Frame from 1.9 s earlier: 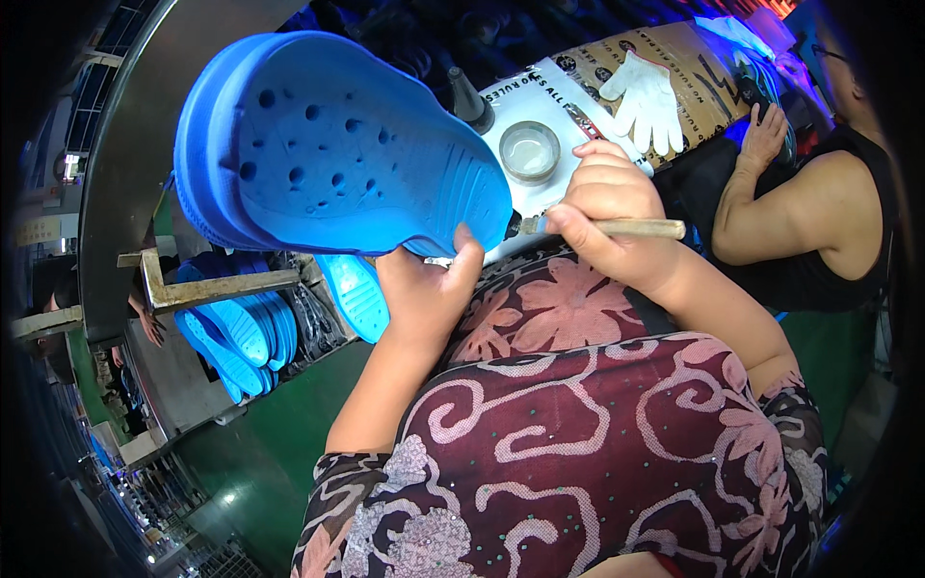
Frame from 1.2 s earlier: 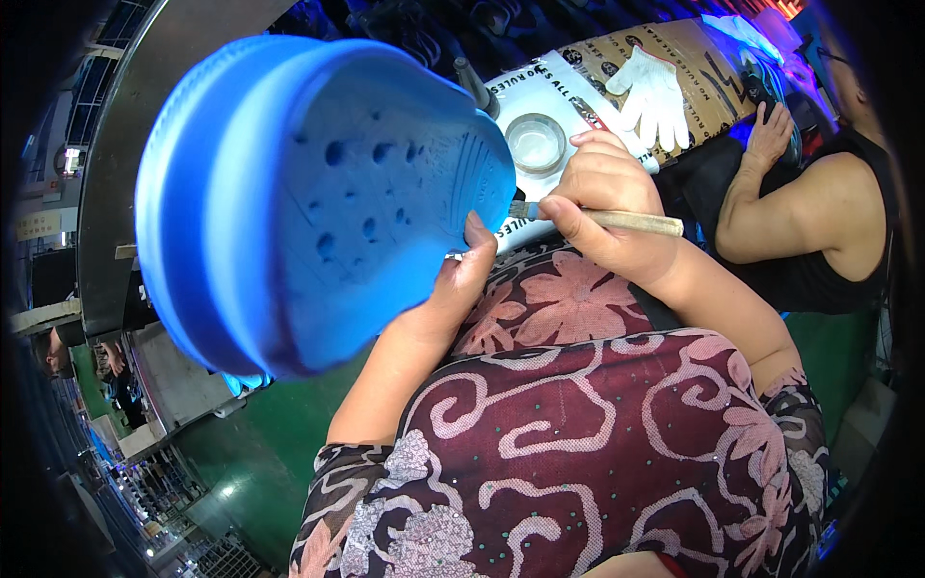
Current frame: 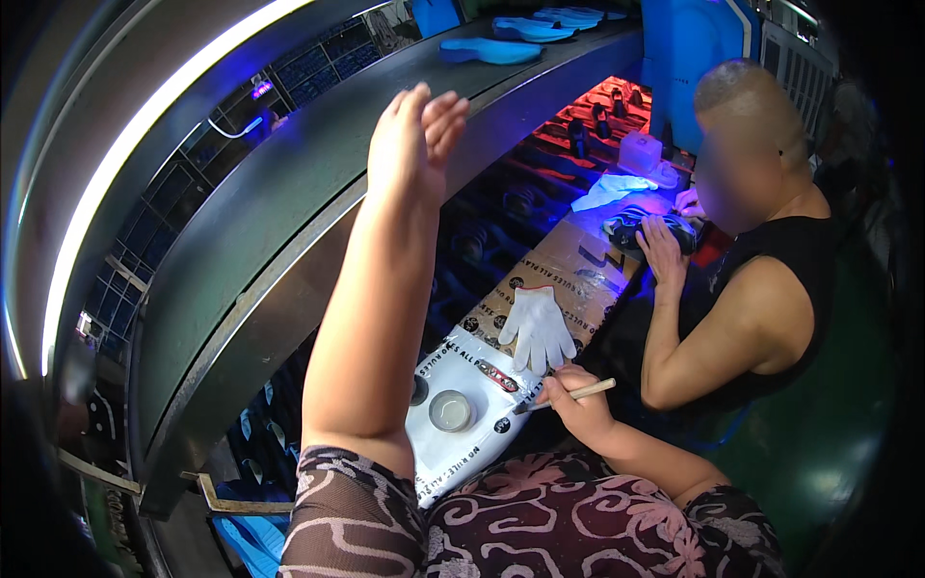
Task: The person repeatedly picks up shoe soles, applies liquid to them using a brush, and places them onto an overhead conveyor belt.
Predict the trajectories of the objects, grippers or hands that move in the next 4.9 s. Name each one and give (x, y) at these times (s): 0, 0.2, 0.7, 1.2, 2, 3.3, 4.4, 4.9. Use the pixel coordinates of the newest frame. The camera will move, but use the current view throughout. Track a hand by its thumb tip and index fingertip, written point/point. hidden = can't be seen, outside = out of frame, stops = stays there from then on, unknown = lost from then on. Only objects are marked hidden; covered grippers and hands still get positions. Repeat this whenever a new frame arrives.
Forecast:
wooden-handled brush: (569, 396) (574, 395) (507, 422) (520, 423) (458, 474) (458, 481) (473, 470) (530, 439)
bunch of blue soles: (345, 524) (345, 524) (345, 524) (333, 502) (314, 502) (309, 488) (303, 478) (387, 465)
left hand: (429, 96)/(433, 102) (427, 289)/(421, 270) (350, 524)/(333, 516) (365, 499)/(364, 499) (398, 486)/(371, 467) (399, 484)/(378, 468) (383, 479)/(356, 462) (404, 521)/(407, 461)
right hand: (547, 384)/(548, 399) (550, 384)/(551, 399) (485, 414)/(491, 429) (498, 411)/(505, 428) (425, 473)/(441, 477) (428, 481)/(443, 478) (440, 463)/(454, 471) (503, 432)/(510, 444)

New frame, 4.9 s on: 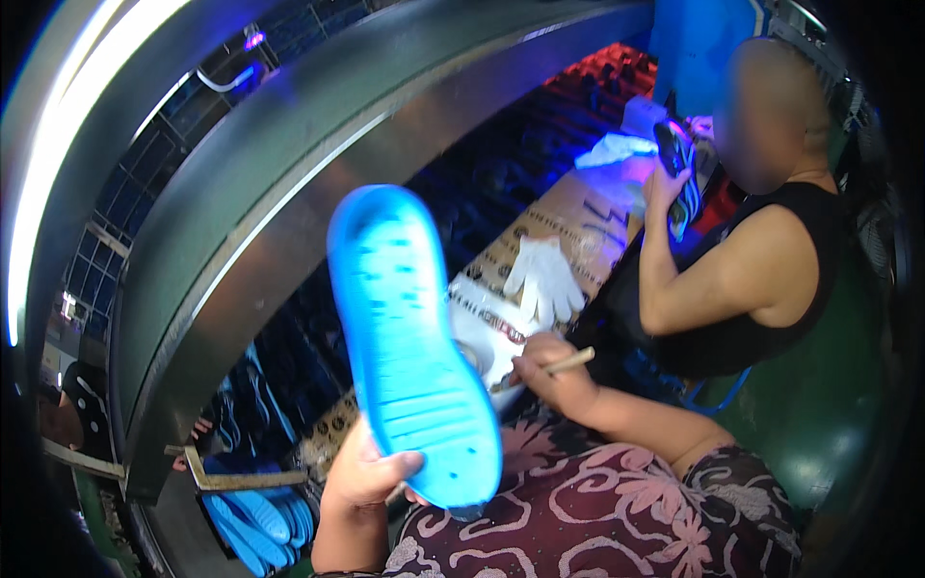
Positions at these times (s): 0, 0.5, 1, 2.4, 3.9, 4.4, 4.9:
wooden-handled brush: (546, 370) (590, 340) (462, 381) (289, 471) (458, 367) (497, 332) (474, 340)
bunch of blue soles: (412, 347) outside outside hidden hidden hidden hidden
stack of blue soles: (260, 516) (260, 516) (260, 516) (244, 529) (294, 461) (315, 480) (315, 480)
stack of blue soles: (293, 514) (293, 514) (293, 514) (263, 487) (340, 437) stops
bunch of blue soles: hidden hidden hidden (264, 477) (345, 436) (345, 436) (358, 434)
bunch of blue soles: hidden hidden hidden (232, 533) (291, 459) (316, 480) (316, 480)
left hand: (420, 451)/(420, 384) (569, 78)/(542, 70) (333, 495)/(326, 480) (277, 534)/(277, 526) (329, 488)/(298, 484) (358, 482)/(339, 469) (364, 480)/(365, 464)
right hand: (517, 362)/(524, 378) (565, 329)/(565, 348) (439, 365)/(442, 391) (283, 487)/(294, 468) (420, 335)/(410, 336) (487, 315)/(481, 338) (455, 344)/(468, 347)

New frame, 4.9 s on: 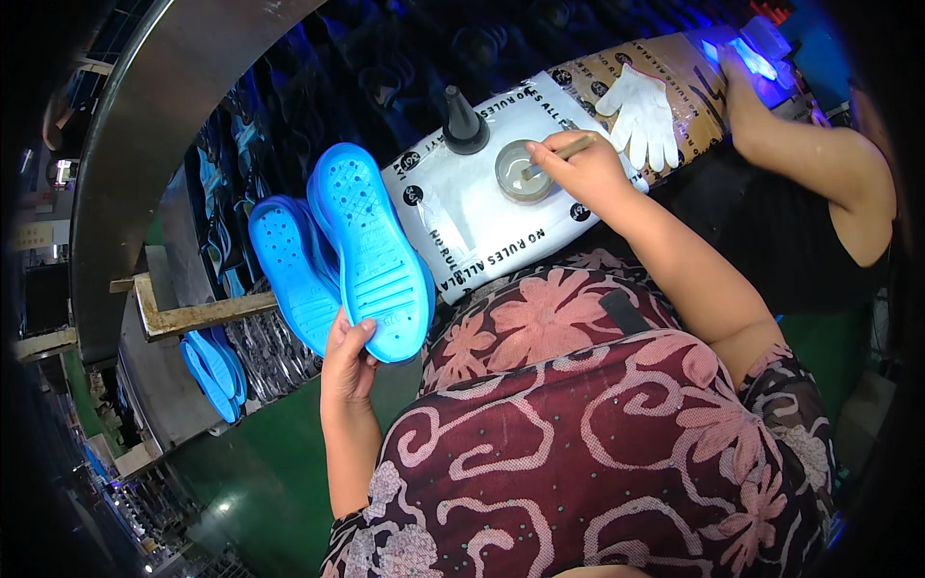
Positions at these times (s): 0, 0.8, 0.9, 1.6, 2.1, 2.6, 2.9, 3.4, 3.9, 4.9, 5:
wooden-handled brush: (556, 156) (586, 144) (591, 146) (537, 238) (535, 238) (535, 253) (539, 252) (539, 251) (623, 196) (663, 197) (642, 196)
bunch of blue soles: (371, 251) (314, 250) (298, 237) (293, 174) (280, 179) (270, 200) (265, 236) (269, 260) (223, 200) hidden hidden
left hand: (369, 318)/(371, 293) (391, 300)/(372, 270) (393, 287)/(369, 263) (428, 257)/(396, 237) (423, 263)/(386, 239) (426, 266)/(402, 250) (434, 264)/(413, 240) (429, 261)/(403, 239) (410, 248)/(350, 204) (415, 141)/(403, 119) (316, 255)/(294, 236)
right hand: (532, 153)/(542, 163) (558, 129)/(557, 147) (566, 128)/(560, 145) (484, 237)/(495, 238) (484, 235)/(492, 238) (488, 254)/(502, 253) (486, 253)/(502, 253) (488, 245)/(506, 249) (598, 171)/(595, 196) (654, 173)/(638, 193) (630, 174)/(614, 194)

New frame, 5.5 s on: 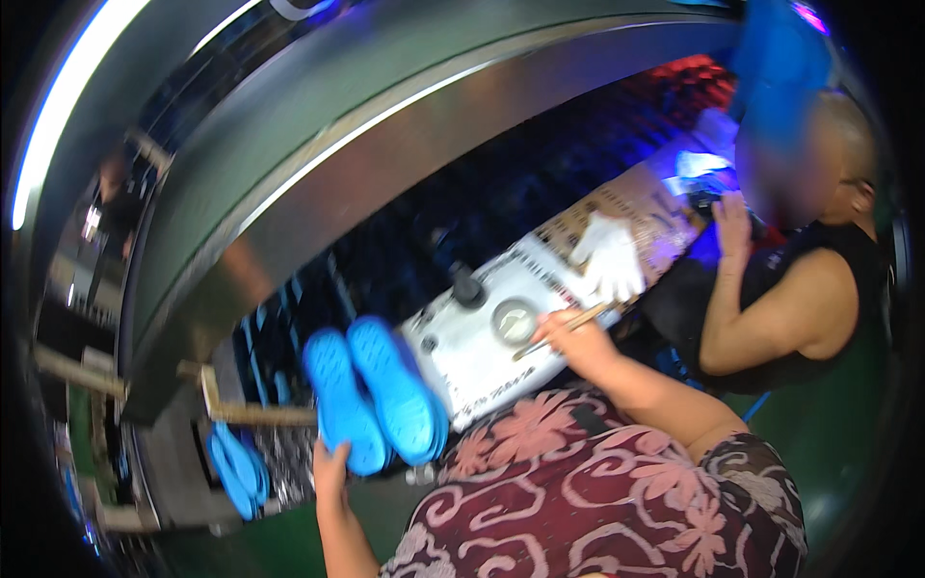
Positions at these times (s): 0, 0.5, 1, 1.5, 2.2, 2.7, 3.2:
wooden-handled brush: (561, 331) (541, 333) (514, 377) (518, 373) (520, 385) (528, 375) (549, 354)
bunch of blue soles: (344, 400) (340, 362) (369, 330) (371, 332) (360, 340) (356, 345) (358, 334)
left hand: (345, 445)/(334, 433) (405, 407)/(377, 388) (440, 398)/(415, 375) (442, 398)/(422, 382) (445, 392)/(430, 381) (446, 392)/(428, 379) (446, 385)/(430, 370)
right hand: (544, 318)/(539, 338) (519, 316)/(518, 342) (478, 377)/(493, 382) (484, 373)/(499, 378) (485, 385)/(500, 388) (492, 374)/(502, 379) (516, 345)/(525, 356)

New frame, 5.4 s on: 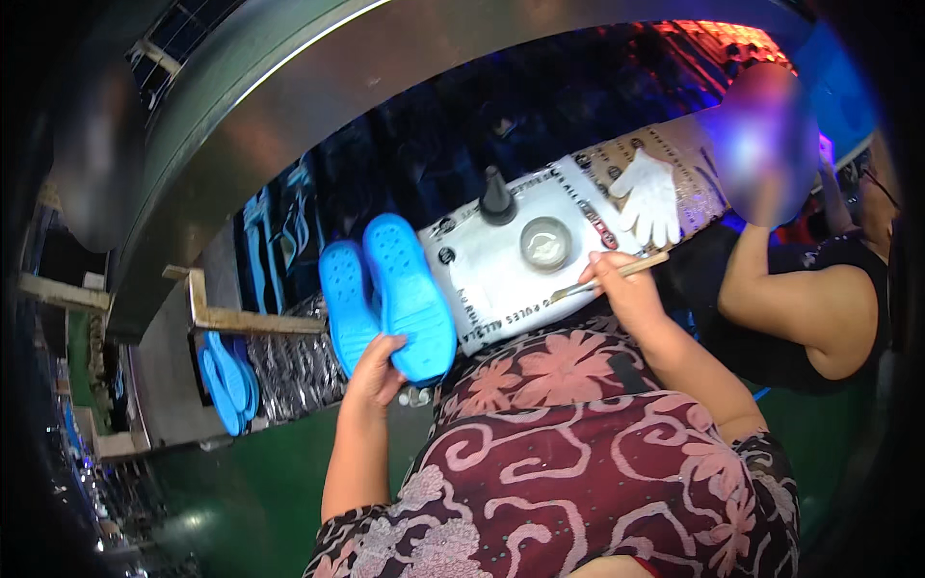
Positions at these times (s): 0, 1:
wooden-handled brush: (610, 276) (580, 305)
bunch of blue soles: (410, 298) (416, 213)
left hand: (403, 334)/(409, 322) (486, 312)/(458, 281)
right hand: (589, 263)/(581, 286) (545, 297)/(555, 306)

